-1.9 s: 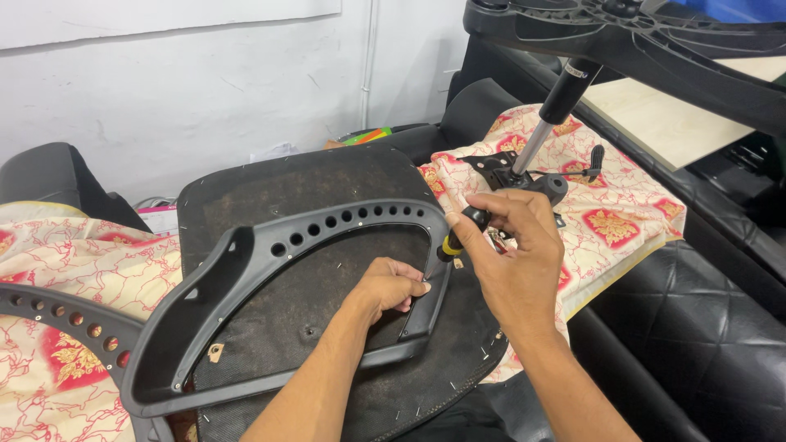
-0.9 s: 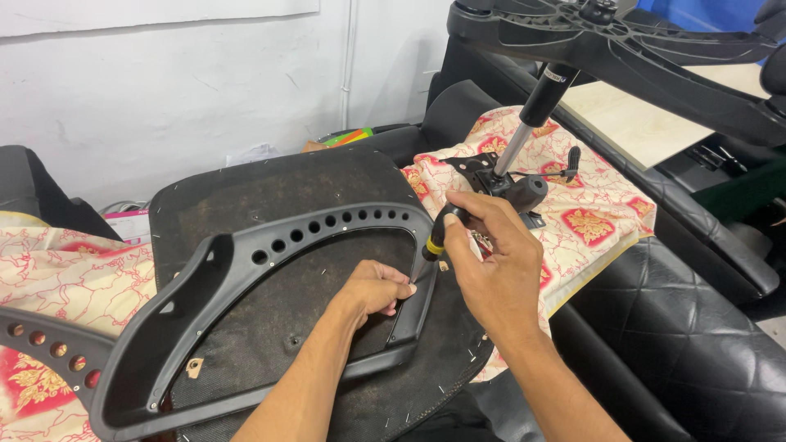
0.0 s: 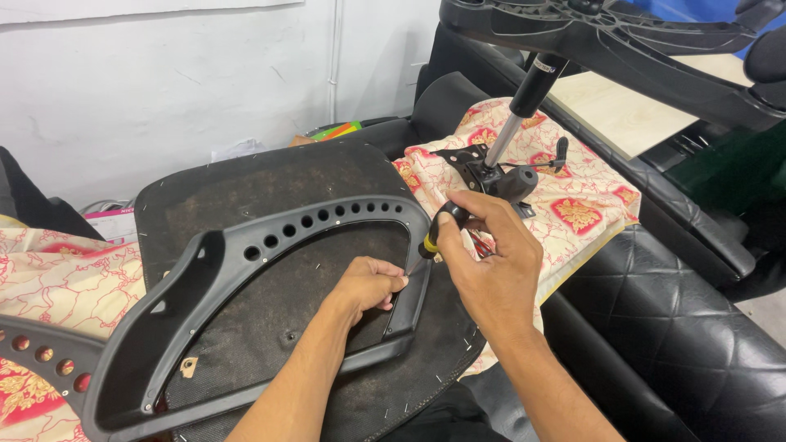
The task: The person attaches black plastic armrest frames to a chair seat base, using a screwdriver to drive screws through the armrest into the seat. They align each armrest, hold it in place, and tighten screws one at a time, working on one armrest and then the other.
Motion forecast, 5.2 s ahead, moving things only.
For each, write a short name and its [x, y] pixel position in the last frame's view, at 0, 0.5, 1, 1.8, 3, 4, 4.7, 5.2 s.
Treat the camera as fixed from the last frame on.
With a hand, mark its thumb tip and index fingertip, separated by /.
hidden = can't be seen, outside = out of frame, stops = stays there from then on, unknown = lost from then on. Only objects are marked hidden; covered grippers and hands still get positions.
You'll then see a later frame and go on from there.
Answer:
black and yellow screwdriver: [431, 244] [425, 244] [425, 244] [436, 240] [430, 240] [443, 244] [445, 256] [424, 254]
left hand: [404, 281]/[403, 276] [402, 279]/[403, 276] [401, 281]/[402, 279] [406, 293]/[400, 280] [407, 286]/[402, 275] [406, 286]/[402, 277] [403, 287]/[399, 277] [402, 301]/[397, 275]
right hand: [445, 218]/[454, 192] [426, 225]/[446, 201] [435, 216]/[443, 188] [456, 214]/[457, 185] [442, 217]/[443, 185] [457, 219]/[471, 186] [451, 226]/[466, 199] [441, 225]/[449, 197]

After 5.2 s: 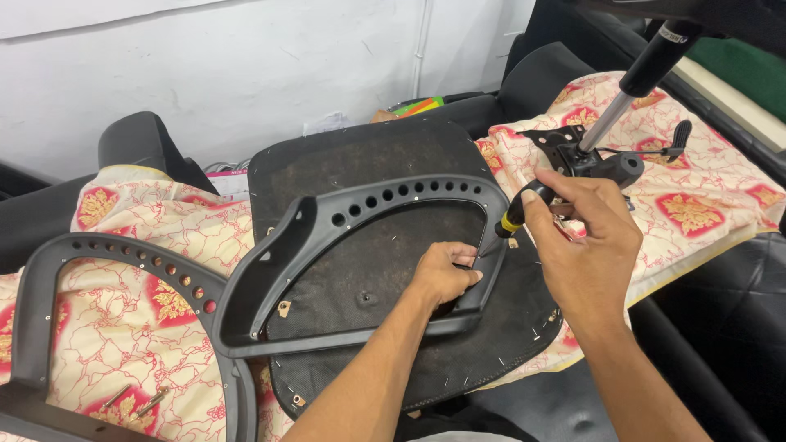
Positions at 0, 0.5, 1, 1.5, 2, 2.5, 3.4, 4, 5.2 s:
black and yellow screwdriver: [508, 225] [520, 222] [519, 224] [535, 214] [536, 223] [529, 228] [536, 223] [543, 220] [547, 225]
right hand: [529, 197]/[539, 170] [540, 195]/[542, 167] [525, 201]/[534, 171] [563, 186]/[571, 160] [562, 197]/[560, 166] [540, 209]/[554, 178] [541, 201]/[557, 172] [555, 199]/[564, 171] [566, 193]/[572, 171]

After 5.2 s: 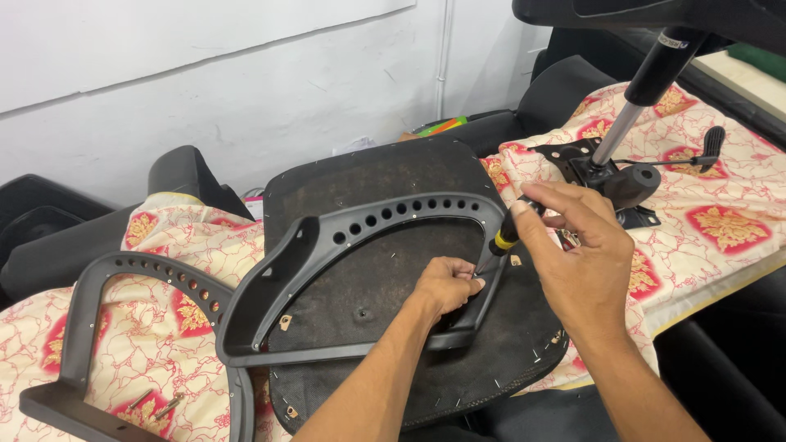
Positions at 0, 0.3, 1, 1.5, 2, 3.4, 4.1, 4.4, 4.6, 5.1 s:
black and yellow screwdriver: [502, 242] [498, 233] [486, 236] [483, 238] [490, 232] [497, 234] [497, 236] [497, 234] [502, 233] [506, 236]
right hand: [519, 210]/[523, 188] [513, 207]/[511, 180] [504, 211]/[502, 179] [488, 213]/[494, 179] [500, 206]/[500, 173] [506, 203]/[511, 181] [501, 211]/[515, 181] [510, 211]/[514, 184] [517, 206]/[528, 178] [527, 214]/[534, 180]

